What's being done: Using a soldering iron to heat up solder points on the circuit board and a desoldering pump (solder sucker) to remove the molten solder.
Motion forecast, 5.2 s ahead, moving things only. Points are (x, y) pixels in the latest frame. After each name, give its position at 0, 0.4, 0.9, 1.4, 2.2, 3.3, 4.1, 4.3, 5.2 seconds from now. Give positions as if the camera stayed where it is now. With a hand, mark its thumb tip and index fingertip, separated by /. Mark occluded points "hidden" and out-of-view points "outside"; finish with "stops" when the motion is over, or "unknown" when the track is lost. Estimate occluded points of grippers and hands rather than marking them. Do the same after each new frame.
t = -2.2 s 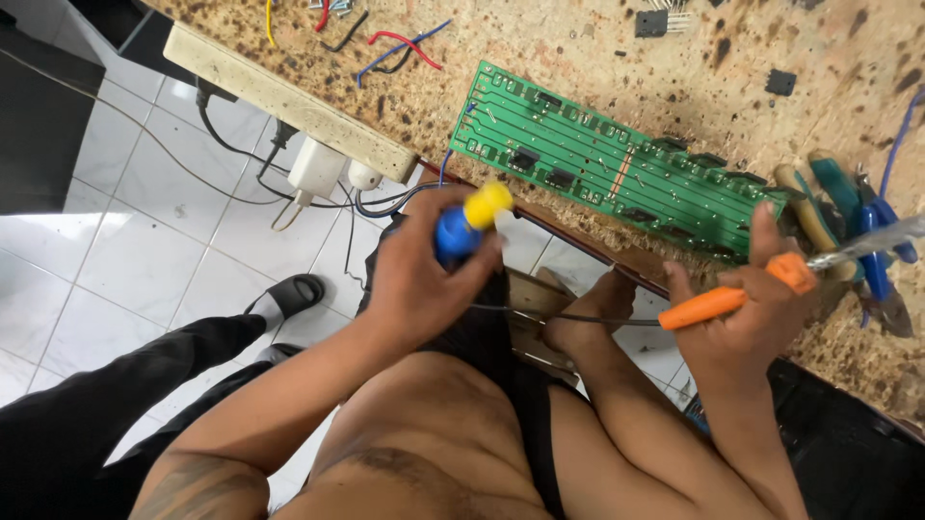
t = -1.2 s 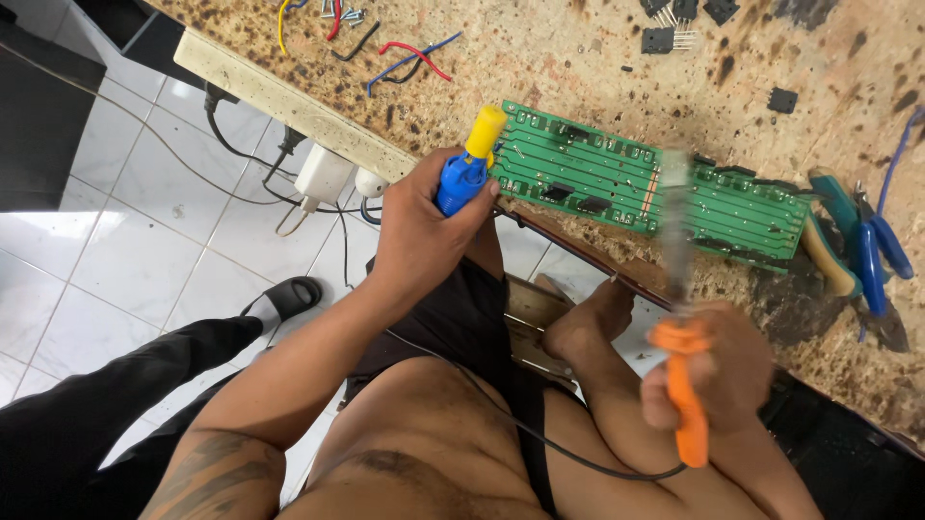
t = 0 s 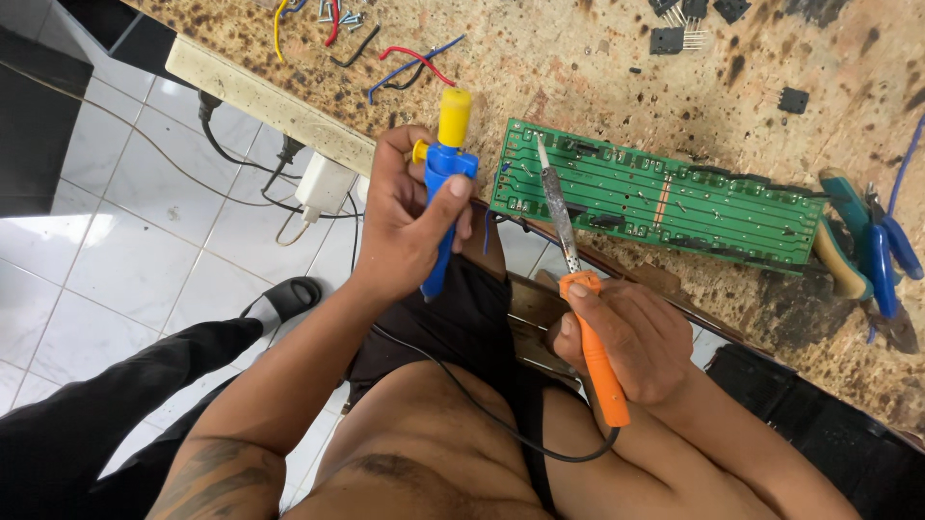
orange-handled soldering iron: (580, 286) (575, 280) (570, 280) (565, 287) (568, 286) (679, 313) (645, 350) (618, 344) (576, 287)
blue and yellow desoldering pump: (447, 185) (456, 182) (451, 174) (389, 49) (553, 17) (433, 62) (507, 351) (517, 345) (460, 200)
left hand: (462, 185)/(437, 146) (491, 192)/(451, 141) (479, 188)/(449, 131) (305, 41)/(424, 50) outside/(579, 3) (447, 144)/(466, 139) (555, 362)/(561, 355) (542, 369)/(537, 355) (500, 194)/(490, 158)
right hand: (566, 317)/(568, 284) (563, 311)/(564, 280) (560, 312)/(558, 280) (556, 317)/(558, 287) (559, 319)/(557, 290) (674, 327)/(637, 318) outside/(648, 410) (672, 509)/(629, 392) (576, 323)/(552, 308)

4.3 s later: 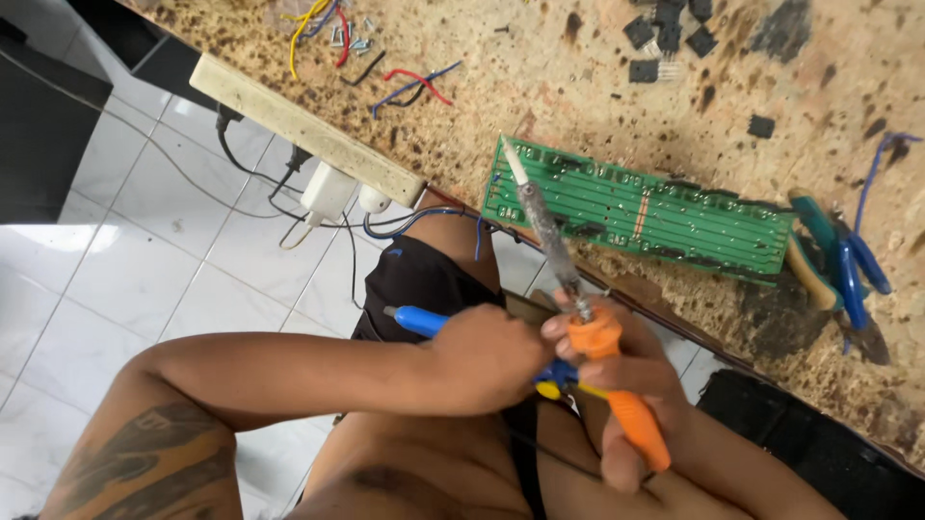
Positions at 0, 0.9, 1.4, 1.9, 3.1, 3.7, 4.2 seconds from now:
orange-handled soldering iron: (593, 332) (558, 287) (549, 283) (546, 286) (638, 326) (631, 358) (627, 344)
blue and yellow desoldering pump: (506, 351) (454, 209) (451, 204) (356, 62) (319, 118) (477, 368) (480, 355)
left hand: (530, 374)/(525, 361) (491, 205)/(483, 172) (488, 201)/(477, 167) (306, 79)/(349, 17) (316, 136)/(392, 108) (469, 376)/(468, 355) (475, 356)/(480, 346)
right hand: (640, 483)/(602, 376) (558, 320)/(537, 307) (542, 319)/(530, 303) (545, 321)/(532, 308) (604, 349)/(616, 351) (688, 485)/(637, 413) (664, 493)/(627, 405)

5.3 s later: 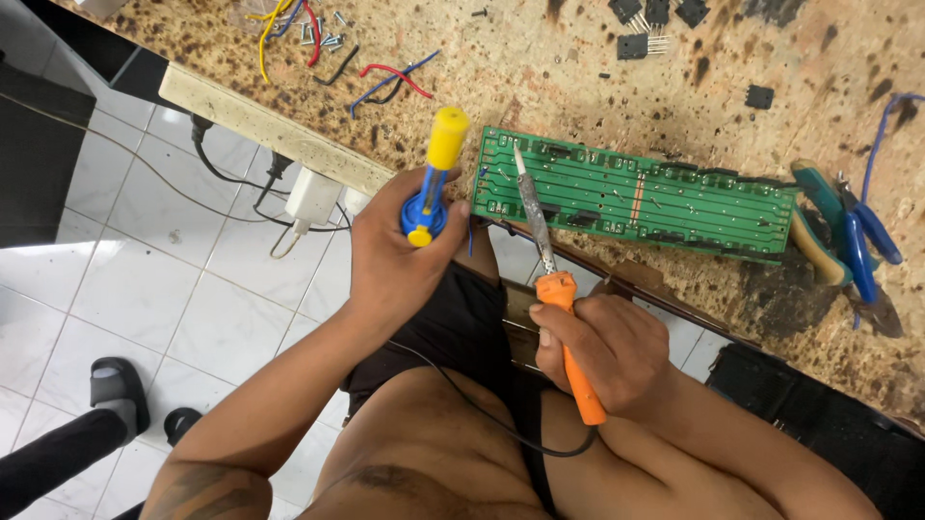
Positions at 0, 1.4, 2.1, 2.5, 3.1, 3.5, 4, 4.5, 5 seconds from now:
orange-handled soldering iron: (555, 287) (539, 283) (538, 281) (539, 282) (588, 321) (839, 338) (851, 331) (851, 329) (821, 312)
blue and yellow desoldering pump: (423, 214) (358, 44) (433, 18) (442, 15) (227, 129) (406, 161) (469, 105) (444, 97) (456, 253)
long green circuit board: (633, 194) (633, 194) (633, 194) (633, 194) (633, 194) (633, 194) (648, 198) stops
left hand: (462, 205)/(457, 178) (307, 40)/(370, 17) (385, 10)/outside outside (198, 171)/(236, 48) (450, 168)/(417, 140) (509, 124)/(463, 103) (468, 114)/(445, 87) (507, 267)/(490, 248)
right hand: (551, 327)/(534, 308) (545, 317)/(528, 309) (547, 317)/(531, 310) (549, 316)/(532, 310) (572, 365)/(568, 351) (770, 383)/(790, 360) (787, 366)/(806, 348) (788, 357)/(806, 342) (756, 350)/(782, 330)

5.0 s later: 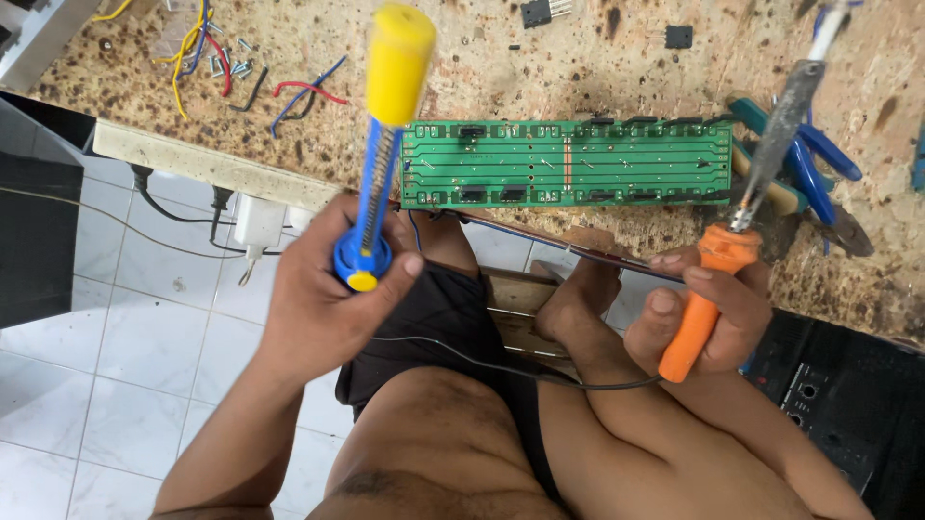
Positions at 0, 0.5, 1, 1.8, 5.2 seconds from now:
orange-handled soldering iron: (728, 246) (704, 242) (623, 267) (662, 254) hidden
blue and yellow desoldering pump: (363, 251) (490, 332) (500, 348) (481, 335) (343, 51)
left hand: (418, 256)/(397, 241) (472, 341)/(474, 318) (487, 343)/(497, 338) (502, 353)/(495, 319) unknown
right hand: (673, 295)/(698, 271) (735, 392)/(725, 291) (654, 423)/(637, 327) (660, 384)/(656, 293) (401, 63)/(342, 18)

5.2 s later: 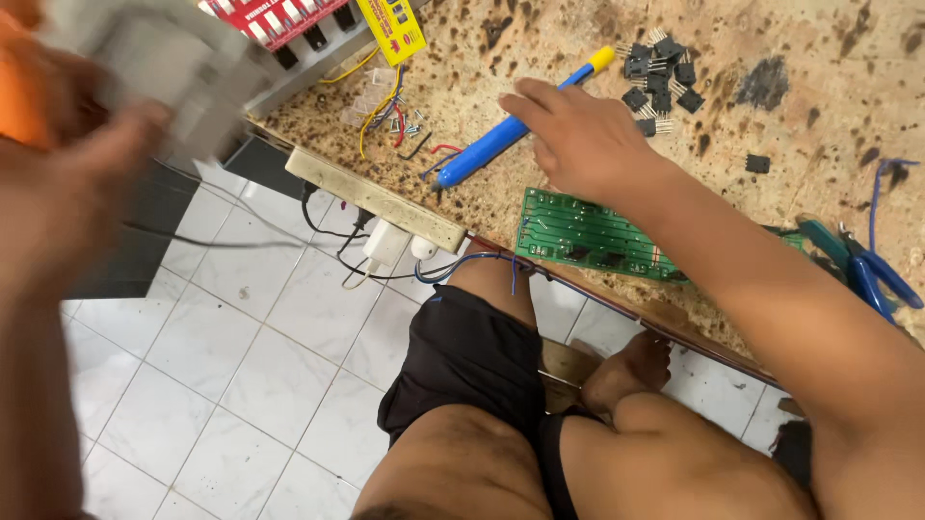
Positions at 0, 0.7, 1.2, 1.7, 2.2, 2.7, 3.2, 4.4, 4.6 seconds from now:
orange-handled soldering iron: hidden (517, 185) (517, 127) (448, 175) (451, 155) (461, 155) stops
blue and yellow desoldering pump: (517, 126) (834, 116) (854, 143) (866, 160) stops
grey finned heatsink: hidden (459, 172) (454, 126) (468, 118) stops
black power transistor: (757, 163) (757, 163) (757, 163) (757, 163) (757, 163) (759, 164) (829, 173) (646, 318) (735, 226)
right hand: (541, 141)/(507, 104) (795, 108)/(804, 77) (816, 145)/(824, 114) (859, 102)/(895, 50) outside (761, 175)/(762, 151) (822, 178)/(834, 170) (662, 333)/(648, 311) (721, 234)/(723, 219)

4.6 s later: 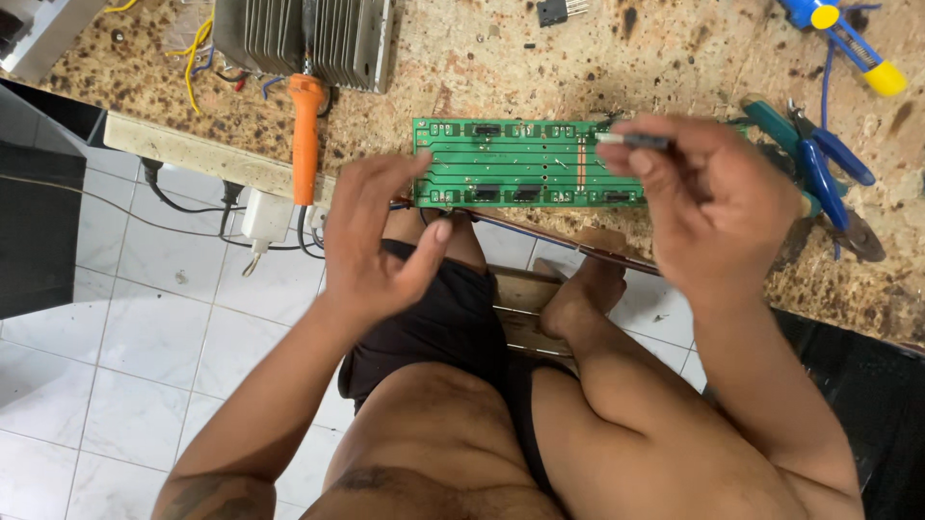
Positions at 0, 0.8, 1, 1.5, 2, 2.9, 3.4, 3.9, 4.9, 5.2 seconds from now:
long green circuit board: (578, 163) (580, 166) (580, 165) (580, 164) (581, 165) (581, 167) (582, 165) (591, 164) (610, 170) (610, 170)
black power transistor: (645, 142) (556, 106) (551, 107) (541, 112) (537, 115) (525, 123) (533, 121) stops
black power transistor: (552, 12) (552, 12) (552, 12) (552, 12) (552, 12) (552, 12) (548, 15) (534, 91) (494, 302) (508, 295)
left hand: (442, 223)/(428, 168) (472, 203)/(448, 116) (473, 202)/(452, 115) (475, 203)/(455, 116) (475, 204)/(455, 116) (475, 203)/(452, 116) (424, 204)/(417, 104) (408, 196)/(406, 95) (493, 315)/(502, 272) (524, 309)/(541, 262)
right hand: (634, 152)/(636, 130) (551, 114)/(541, 99) (546, 120)/(537, 100) (538, 121)/(530, 104) (534, 123)/(528, 113) (528, 127)/(519, 111) (561, 19)/(561, 1) outside (506, 317)/(501, 278) (515, 301)/(507, 267)

